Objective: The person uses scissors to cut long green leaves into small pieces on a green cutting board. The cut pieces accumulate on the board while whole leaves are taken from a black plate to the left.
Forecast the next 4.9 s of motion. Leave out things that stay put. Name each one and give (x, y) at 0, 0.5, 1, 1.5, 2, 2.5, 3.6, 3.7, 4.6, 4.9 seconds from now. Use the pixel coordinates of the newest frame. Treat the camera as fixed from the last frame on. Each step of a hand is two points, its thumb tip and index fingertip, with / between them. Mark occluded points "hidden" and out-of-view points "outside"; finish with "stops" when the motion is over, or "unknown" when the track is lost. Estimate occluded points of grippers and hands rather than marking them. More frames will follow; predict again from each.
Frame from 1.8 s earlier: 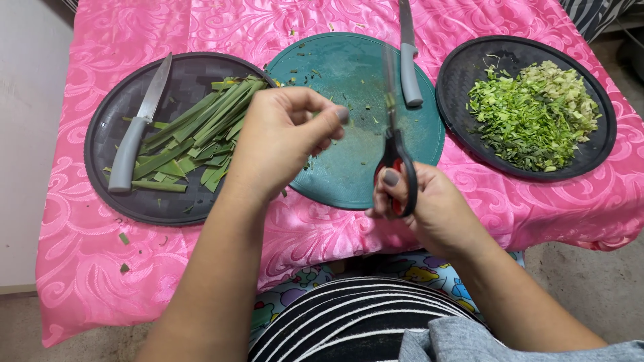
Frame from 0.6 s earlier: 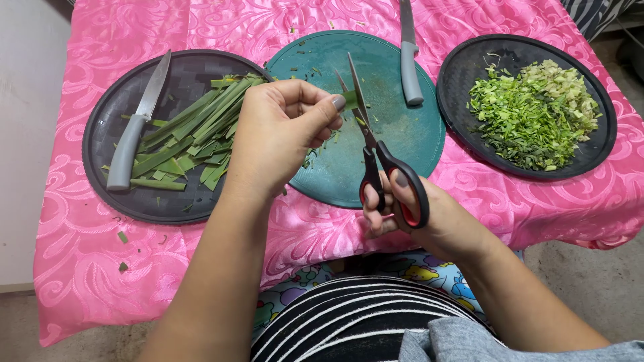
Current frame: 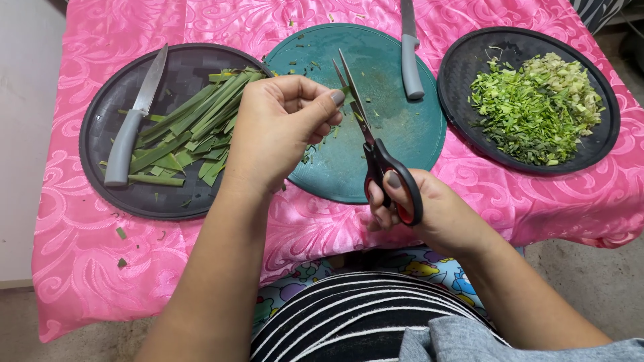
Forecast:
black and red scissors: (370, 143) (365, 147) (364, 151) (370, 149) (366, 148) (365, 152) (401, 133) (395, 136) (385, 139) (369, 144)
short green leaf piece: (346, 96) (340, 99) (333, 97) (319, 78) (340, 103) hidden hidden hidden hidden hidden
long narrow green leaf: hidden hidden hidden hidden hidden hidden hidden hidden (280, 34) (317, 78)
left hand: (338, 93)/(337, 103) (332, 90)/(331, 101) (330, 89)/(329, 99) (312, 74)/(319, 79) (335, 95)/(335, 103) (320, 84)/(322, 93) (208, 101)/(205, 96) (209, 107)/(208, 103) (270, 43)/(272, 53) (306, 81)/(307, 92)
right hand: (388, 176)/(377, 206) (385, 183)/(376, 210) (386, 187)/(375, 213) (393, 183)/(376, 206) (381, 188)/(378, 211) (394, 184)/(374, 205) (403, 161)/(386, 180) (397, 163)/(381, 181) (391, 170)/(376, 188) (393, 175)/(373, 201)

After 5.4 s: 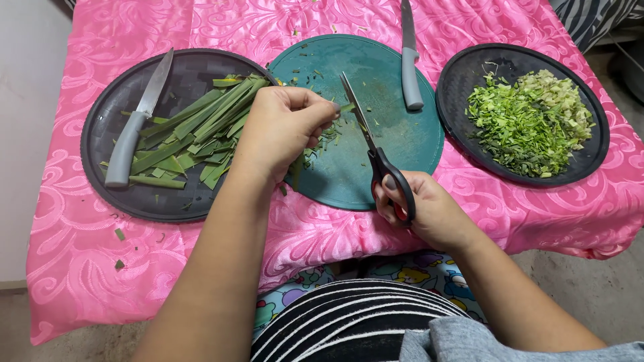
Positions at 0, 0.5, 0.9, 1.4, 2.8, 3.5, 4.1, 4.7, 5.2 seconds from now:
black and red scissors: (372, 149) (369, 149) (368, 149) (367, 149) (410, 133) (403, 137) (383, 139) (375, 141) (371, 146)
long narrow green leaf: (342, 109) (338, 105) (341, 107) (341, 109) (294, 203) (379, 181) (323, 82) (327, 95) (325, 98)
left hand: (334, 107)/(330, 122) (331, 103)/(331, 116) (337, 104)/(334, 118) (337, 106)/(335, 117) (369, 169)/(360, 170) (376, 180)/(368, 184) (301, 90)/(304, 98) (308, 100)/(310, 106) (309, 99)/(311, 106)
right hand: (385, 184)/(382, 204) (382, 183)/(377, 201) (381, 183)/(377, 202) (380, 184)/(378, 203) (392, 178)/(384, 178) (393, 179)/(385, 183) (406, 171)/(378, 193) (392, 173)/(380, 201) (383, 178)/(380, 206)

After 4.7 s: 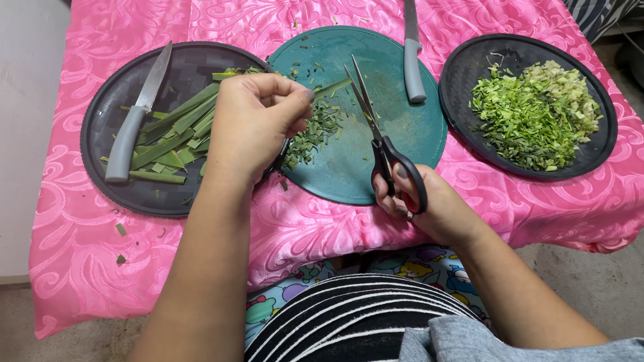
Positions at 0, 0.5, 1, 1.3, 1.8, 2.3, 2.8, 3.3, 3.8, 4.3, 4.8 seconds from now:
black and red scissors: (377, 136) (373, 141) (374, 141) (372, 141) (366, 151) (365, 151) (362, 156) (362, 157) (399, 129) (403, 125) (373, 139)
long narrow green leaf: (328, 88) (327, 92) (324, 96) (335, 102) (314, 75) (315, 85) (320, 95) (331, 106) (371, 171) (363, 167) (319, 67)
left hand: (309, 94)/(311, 100) (310, 93)/(312, 100) (311, 96)/(311, 103) (318, 100)/(318, 105) (301, 76)/(301, 85) (303, 84)/(305, 93) (318, 98)/(318, 105) (327, 104)/(326, 112) (360, 166)/(361, 157) (344, 160)/(340, 169) (296, 77)/(300, 85)
right hand: (395, 169)/(383, 197) (385, 173)/(382, 202) (395, 174)/(378, 198) (398, 176)/(376, 197) (387, 186)/(375, 206) (386, 188)/(376, 207) (377, 190)/(379, 210) (378, 192)/(385, 213) (387, 174)/(377, 175) (387, 171)/(382, 176) (400, 176)/(376, 195)

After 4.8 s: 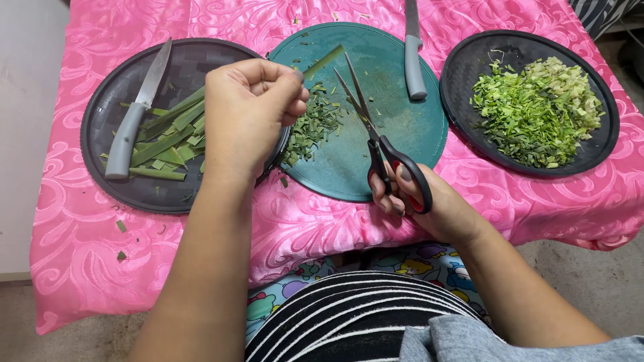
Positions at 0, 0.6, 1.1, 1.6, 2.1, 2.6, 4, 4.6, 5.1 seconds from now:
black and red scissors: (374, 136) (371, 141) (371, 144) stops
long narrow green leaf: (320, 63) (315, 81) (318, 85) (324, 91) (332, 101) (334, 108) (326, 95) (312, 86) (325, 84)
left hand: (296, 73)/(301, 81) (295, 86)/(298, 93) (299, 92)/(304, 98) (309, 93)/(311, 99) (318, 101)/(319, 109) (323, 104)/(323, 113) (320, 95)/(320, 104) (307, 83)/(302, 81) (315, 83)/(315, 83)
right hand: (401, 173)/(377, 193) (394, 177)/(379, 199) (390, 180)/(376, 200) (385, 182)/(378, 202) (381, 184)/(378, 203) (381, 186)/(378, 205) (381, 185)/(379, 205) stops

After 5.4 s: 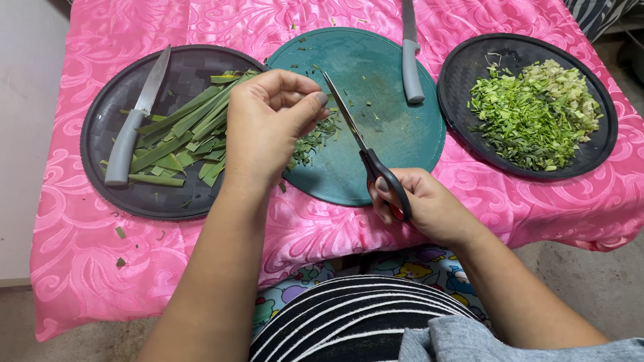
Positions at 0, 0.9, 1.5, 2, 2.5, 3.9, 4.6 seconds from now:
black and red scissors: (363, 149) (365, 152) (372, 139) (375, 138) (376, 139) (371, 143) (368, 146)
wide green leaf strip: hidden hidden hidden hidden (194, 73) (339, 112) (339, 111)
left hand: (322, 95)/(318, 94) (326, 99)/(320, 95) (320, 125)/(316, 115) (187, 83)/(186, 82) (180, 82)/(177, 80) (326, 111)/(321, 124) (326, 110)/(322, 123)
right hand: (378, 187)/(377, 204) (381, 188)/(375, 208) (388, 172)/(383, 200) (388, 173)/(381, 196) (388, 175)/(381, 199) (394, 169)/(379, 199) (386, 178)/(378, 201)

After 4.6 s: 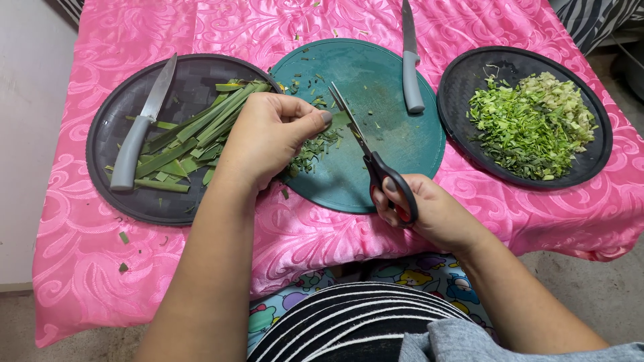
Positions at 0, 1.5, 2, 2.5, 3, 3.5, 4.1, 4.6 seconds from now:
black and red scissors: (367, 153) (367, 156) (364, 158) (365, 157) (366, 155) (388, 139) (401, 133) (403, 131)
wide green leaf strip: (339, 119) (319, 102) (336, 117) (339, 121) (333, 111) (356, 147) (361, 175) (365, 163)
left hand: (326, 118)/(322, 130) (317, 97)/(316, 111) (328, 115)/(324, 125) (332, 117)/(326, 128) (327, 107)/(325, 115) (351, 147)/(341, 154) (351, 170)/(344, 179) (352, 156)/(344, 164)
right hand: (384, 184)/(377, 207) (388, 188)/(378, 213) (380, 191)/(379, 213) (384, 193)/(378, 214) (393, 184)/(376, 207) (390, 177)/(380, 192) (390, 177)/(383, 182) (391, 174)/(385, 179)

